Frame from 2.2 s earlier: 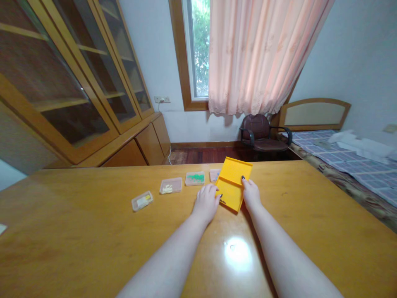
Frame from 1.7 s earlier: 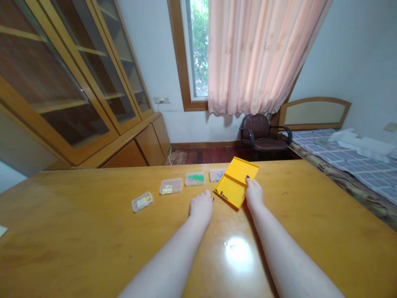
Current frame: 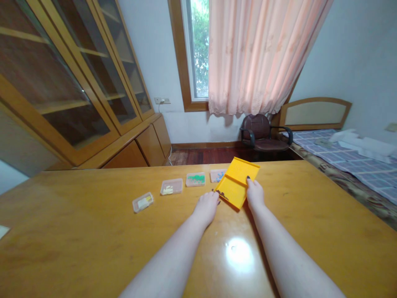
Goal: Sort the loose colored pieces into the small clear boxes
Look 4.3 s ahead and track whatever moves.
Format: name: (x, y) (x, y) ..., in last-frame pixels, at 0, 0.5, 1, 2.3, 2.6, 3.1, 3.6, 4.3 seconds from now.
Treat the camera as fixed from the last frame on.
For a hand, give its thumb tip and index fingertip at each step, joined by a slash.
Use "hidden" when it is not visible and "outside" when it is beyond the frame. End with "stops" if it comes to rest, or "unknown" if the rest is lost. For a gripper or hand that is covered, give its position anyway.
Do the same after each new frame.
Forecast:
left hand: (218, 201)/(218, 200) (216, 201)/(210, 200) (215, 201)/(213, 202) (221, 202)/(216, 201) (218, 202)/(216, 202) (219, 202)/(219, 204) (215, 208)/(206, 203) (214, 200)/(212, 203)

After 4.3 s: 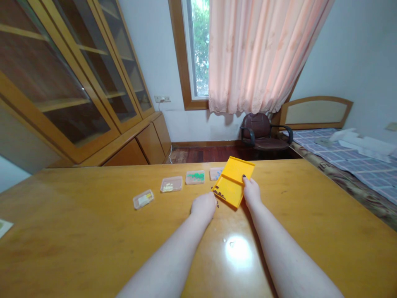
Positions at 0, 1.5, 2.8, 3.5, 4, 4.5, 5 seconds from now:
left hand: (213, 198)/(211, 201) (218, 208)/(219, 196) (222, 209)/(226, 207) (216, 205)/(216, 203) (215, 204)/(217, 204) (216, 209)/(207, 203) (208, 201)/(206, 204)

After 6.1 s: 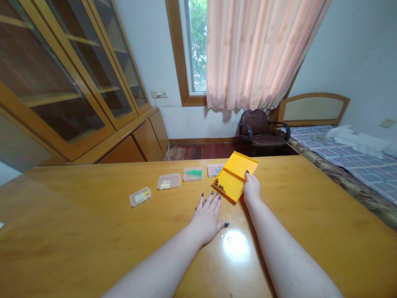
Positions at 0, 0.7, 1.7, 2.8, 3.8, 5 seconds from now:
yellow hinged plastic case: (234, 176) (234, 176) (233, 177) (233, 177) (221, 185) (231, 177)
left hand: (229, 223)/(222, 200) (207, 203)/(209, 204) (210, 206)/(208, 204) (208, 208)/(210, 208) (214, 198)/(216, 195) (219, 210)/(223, 198)
right hand: (246, 172)/(243, 174) (244, 173)/(241, 173) (243, 173)/(241, 173) (244, 172)/(241, 174) (231, 177)/(227, 177) (241, 173)/(240, 174)

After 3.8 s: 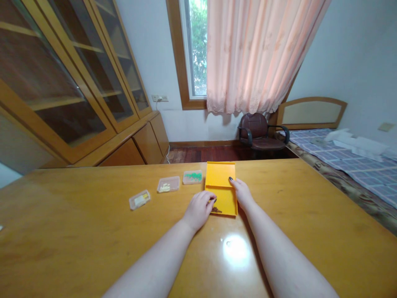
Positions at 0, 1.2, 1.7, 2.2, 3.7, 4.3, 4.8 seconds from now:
yellow hinged plastic case: (221, 188) (230, 180) stops
left hand: (213, 201)/(216, 198) (218, 213)/(222, 201) (220, 216)/(221, 208) (224, 218)/(213, 208) (204, 205)/(202, 207) (207, 203)/(204, 207) (208, 203)/(205, 207)
right hand: (230, 180)/(227, 180) (241, 176)/(239, 177) stops

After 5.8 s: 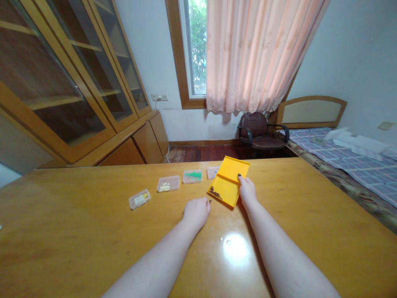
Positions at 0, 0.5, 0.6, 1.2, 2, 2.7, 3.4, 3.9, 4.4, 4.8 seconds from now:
left hand: (208, 202)/(205, 206) (210, 202)/(205, 207) (211, 203)/(206, 207) (210, 203)/(205, 207) (210, 203)/(206, 207) (208, 203)/(206, 205) (211, 204)/(210, 204) (222, 227)/(210, 206) (208, 208)/(203, 204) (209, 204)/(206, 206)

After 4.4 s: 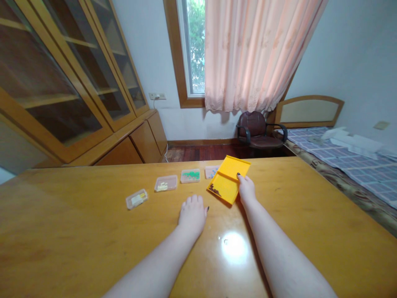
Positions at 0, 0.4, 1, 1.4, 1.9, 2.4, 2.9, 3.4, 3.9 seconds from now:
left hand: (206, 208)/(201, 203) (207, 204)/(204, 206) (208, 203)/(204, 205) (208, 197)/(206, 200) (210, 199)/(211, 191) (205, 210)/(197, 208) (211, 212)/(202, 210) (205, 208)/(203, 210) (202, 201)/(200, 205)

